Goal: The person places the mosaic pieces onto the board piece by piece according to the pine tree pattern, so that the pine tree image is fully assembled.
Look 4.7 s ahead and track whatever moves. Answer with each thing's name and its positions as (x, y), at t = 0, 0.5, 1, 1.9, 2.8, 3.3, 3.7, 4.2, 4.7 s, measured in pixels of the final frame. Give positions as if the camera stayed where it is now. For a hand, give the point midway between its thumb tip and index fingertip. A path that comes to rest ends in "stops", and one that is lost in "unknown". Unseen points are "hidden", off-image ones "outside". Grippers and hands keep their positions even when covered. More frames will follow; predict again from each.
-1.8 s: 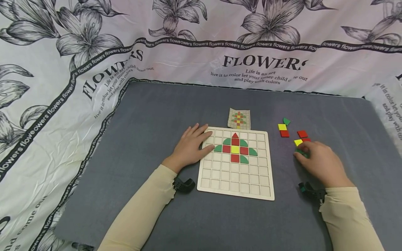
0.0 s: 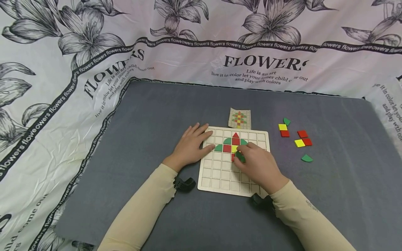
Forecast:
green quarter-circle mosaic piece: (239, 155) (229, 156) stops
right hand: (239, 156) (229, 156) (228, 157) (229, 158) (231, 158) (238, 157) (249, 156) (270, 150) (288, 148)

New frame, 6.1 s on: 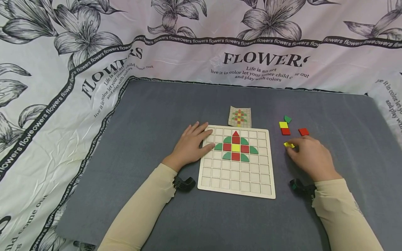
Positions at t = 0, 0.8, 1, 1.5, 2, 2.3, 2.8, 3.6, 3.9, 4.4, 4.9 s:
yellow square mosaic piece: (289, 145) (268, 149) (259, 152) (242, 162) (236, 166) stops
right hand: (290, 147) (270, 152) (262, 155) (245, 165) (239, 170) (238, 169) (241, 167) (280, 138) (287, 134) stops

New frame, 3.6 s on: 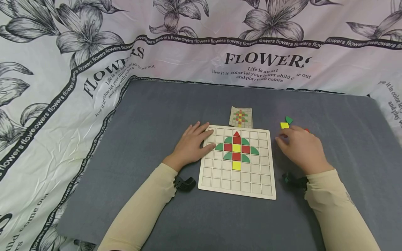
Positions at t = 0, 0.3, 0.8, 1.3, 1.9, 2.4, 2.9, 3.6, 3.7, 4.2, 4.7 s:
red square mosaic piece: (287, 132) (287, 132) (286, 131) (286, 133) (271, 138) (254, 146) (235, 157) (227, 165) stops
right hand: (281, 139) (288, 135) (288, 135) (289, 136) (274, 140) (257, 150) (240, 161) (231, 168) (231, 168) (231, 168) (238, 164)

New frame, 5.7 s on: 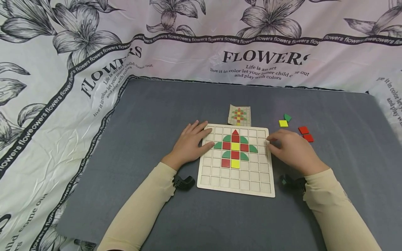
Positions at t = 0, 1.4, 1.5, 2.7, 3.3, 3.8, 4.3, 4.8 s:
red square mosaic piece: (308, 138) (309, 138) (309, 138) (281, 143) (256, 154) (245, 164) stops
right hand: (269, 144) (307, 138) (307, 138) (281, 144) (257, 156) (247, 167) stops

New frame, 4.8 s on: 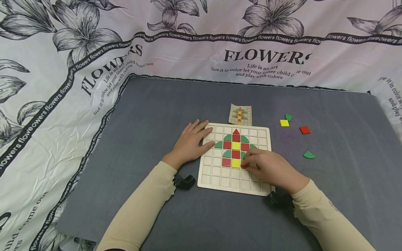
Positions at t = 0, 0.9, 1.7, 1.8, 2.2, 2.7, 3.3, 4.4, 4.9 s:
green quarter-circle mosaic piece: (308, 155) (308, 155) (308, 155) (308, 155) (308, 155) (308, 152) (292, 153) (255, 165) (254, 166)
right hand: (246, 169) (266, 156) (305, 153) (309, 153) (307, 155) (312, 157) (296, 155) (258, 164) (255, 165)

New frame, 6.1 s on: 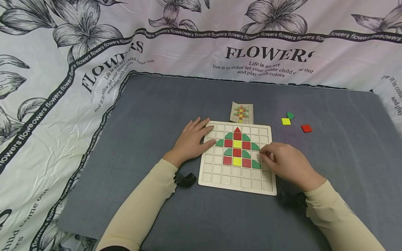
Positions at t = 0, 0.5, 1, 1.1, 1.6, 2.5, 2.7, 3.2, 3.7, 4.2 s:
green quarter-circle mosaic piece: (290, 116) (290, 116) (290, 116) (291, 116) (292, 119) (291, 127) (285, 129) (263, 135) (244, 142) (226, 150)
right hand: (262, 156) (276, 132) (294, 116) (294, 115) (293, 118) (292, 126) (287, 128) (267, 136) (247, 143) (230, 151)

